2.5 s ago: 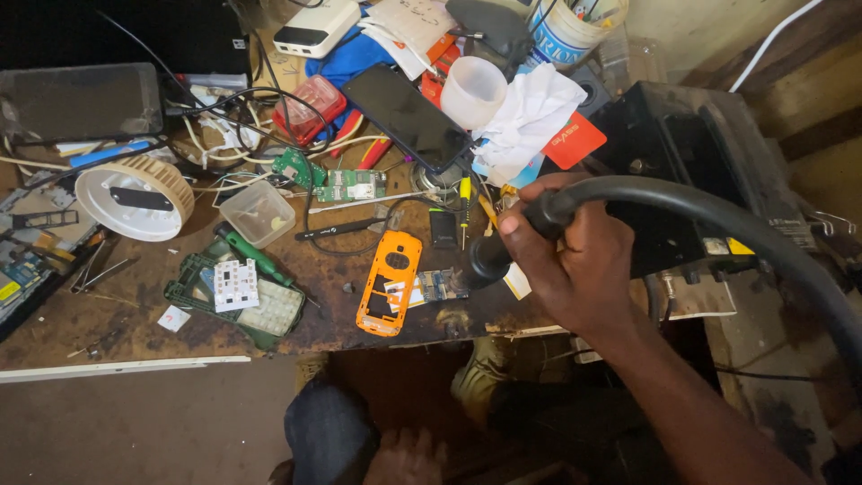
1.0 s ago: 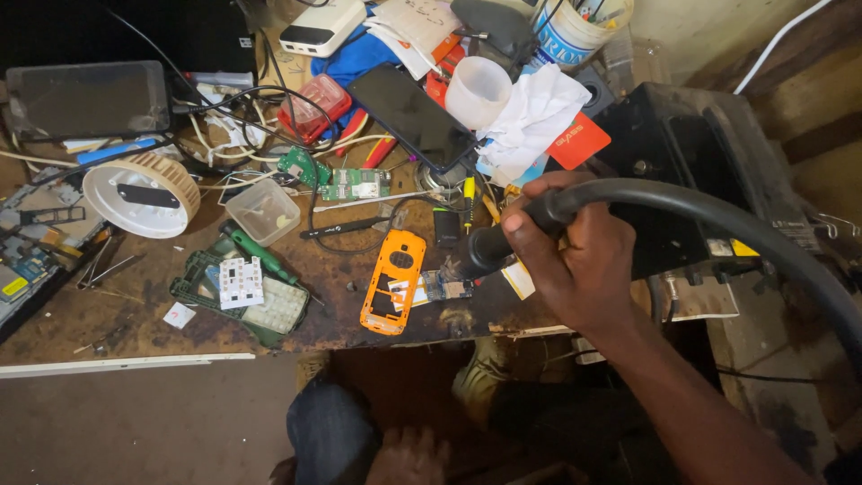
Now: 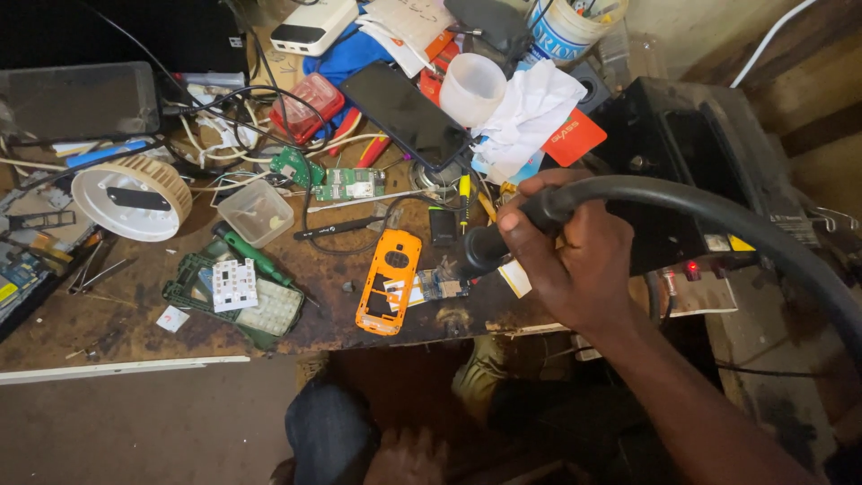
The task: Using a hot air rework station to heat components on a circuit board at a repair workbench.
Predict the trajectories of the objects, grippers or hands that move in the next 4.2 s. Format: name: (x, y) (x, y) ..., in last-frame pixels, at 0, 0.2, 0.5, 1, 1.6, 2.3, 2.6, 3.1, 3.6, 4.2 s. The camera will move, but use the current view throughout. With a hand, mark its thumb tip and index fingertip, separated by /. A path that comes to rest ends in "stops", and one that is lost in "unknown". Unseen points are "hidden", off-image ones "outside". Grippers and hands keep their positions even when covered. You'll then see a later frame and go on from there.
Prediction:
black hot air gun with hose: (521, 225) (522, 225) (521, 224) (521, 224) (530, 229) (547, 227) stops
right hand: (510, 217)/(529, 188) (512, 219)/(530, 188) (512, 218)/(529, 188) (510, 217)/(528, 187) (515, 220)/(532, 189) (534, 218)/(551, 191) stops

